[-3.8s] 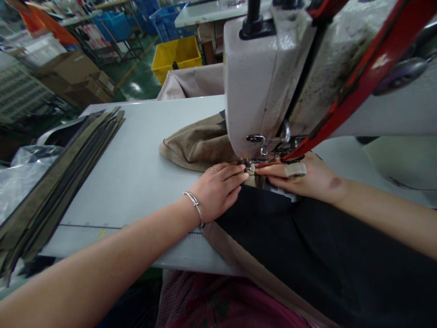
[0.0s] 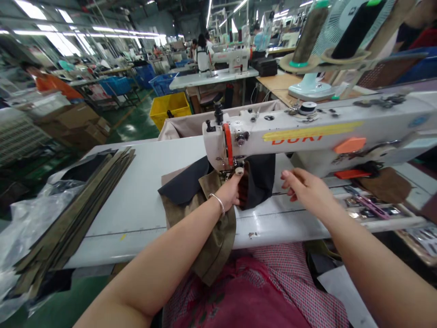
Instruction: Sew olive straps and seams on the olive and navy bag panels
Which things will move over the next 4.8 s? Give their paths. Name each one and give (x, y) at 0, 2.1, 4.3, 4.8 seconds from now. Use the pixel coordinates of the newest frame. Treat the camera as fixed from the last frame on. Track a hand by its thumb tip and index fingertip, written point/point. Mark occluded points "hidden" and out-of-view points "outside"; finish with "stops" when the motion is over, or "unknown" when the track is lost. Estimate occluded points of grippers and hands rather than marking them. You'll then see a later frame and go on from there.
olive and navy bag panel: (217, 205) (260, 213) (235, 193) (247, 192)
left hand: (242, 168)/(256, 185) (282, 315)/(274, 301) (224, 205)/(226, 195) (223, 212)/(231, 206)
right hand: (284, 175)/(285, 183) (288, 150)/(278, 155) (248, 216)/(238, 202) (245, 223)/(231, 212)

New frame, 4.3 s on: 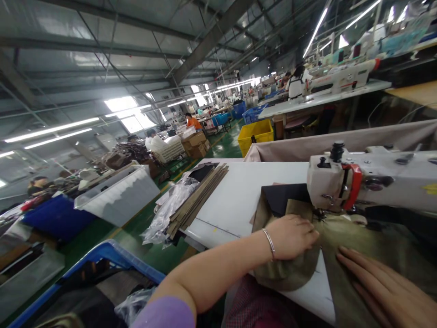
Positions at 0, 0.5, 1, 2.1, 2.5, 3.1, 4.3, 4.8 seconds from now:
olive and navy bag panel: (335, 241) (360, 250) (366, 251) (349, 243) (347, 238) (346, 241) hidden hidden
left hand: (315, 249)/(319, 238) (312, 257)/(325, 256) (310, 218)/(313, 231) (318, 244)/(327, 233) (320, 239)/(327, 227) (274, 278)/(292, 269) unknown
right hand: (356, 286)/(341, 257) (353, 294)/(327, 264) (352, 298)/(326, 265) (341, 281)/(326, 257) (341, 273)/(326, 251) (343, 286)/(318, 256) unknown

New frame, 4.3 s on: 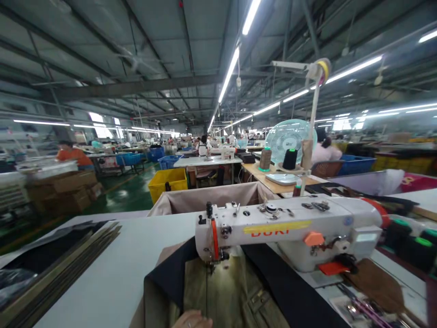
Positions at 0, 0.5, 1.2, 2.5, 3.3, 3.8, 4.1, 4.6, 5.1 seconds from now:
olive and navy bag panel: hidden hidden (239, 310) (229, 306) (229, 288) (229, 286) (227, 287) (228, 298) (227, 301)

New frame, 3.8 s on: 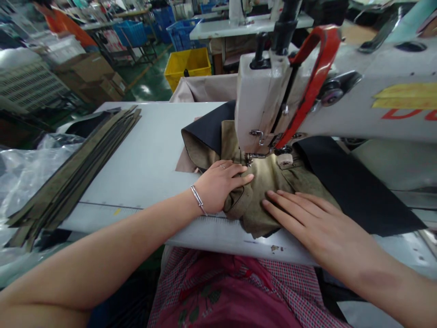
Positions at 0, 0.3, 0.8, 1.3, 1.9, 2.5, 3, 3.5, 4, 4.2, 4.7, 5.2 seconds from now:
olive and navy bag panel: (270, 180) (273, 182) (269, 190) (268, 193) (267, 192) (268, 189) (269, 185) (265, 176) (262, 167) (260, 166) (255, 168) (255, 168)
left hand: (234, 200)/(253, 179) (229, 188)/(242, 176) (247, 231)/(253, 222) (251, 242)/(253, 236) (246, 247)/(255, 239) (252, 237)/(260, 222) (250, 227)/(258, 211) (249, 208)/(256, 195) (249, 191)/(255, 179) (249, 185)/(256, 174) (246, 188)/(250, 189) (248, 196)/(253, 193)
right hand: (298, 222)/(268, 205) (273, 239)/(256, 218) (279, 248)/(263, 235) (273, 257)/(266, 249) (270, 258)/(260, 246) (269, 259)/(263, 260) (268, 245)/(261, 245) (261, 222)/(259, 223) (259, 202)/(260, 205) (258, 195)/(257, 197) (260, 198)/(255, 195) (263, 200)/(255, 194)

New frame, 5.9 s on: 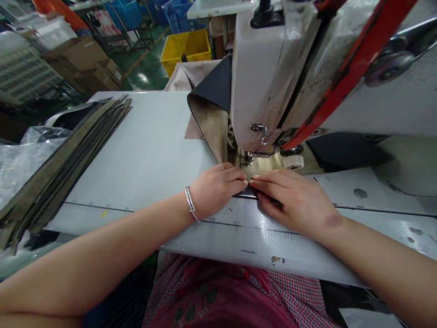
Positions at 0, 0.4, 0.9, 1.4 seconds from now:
olive and navy bag panel: (236, 146) (222, 125) (218, 111) (211, 91)
left hand: (242, 186)/(248, 186) (242, 176)/(248, 175) (239, 168)/(247, 170) unknown
right hand: (261, 195)/(252, 184) (259, 187)/(251, 174) (259, 184)/(254, 172) (259, 181)/(253, 171)

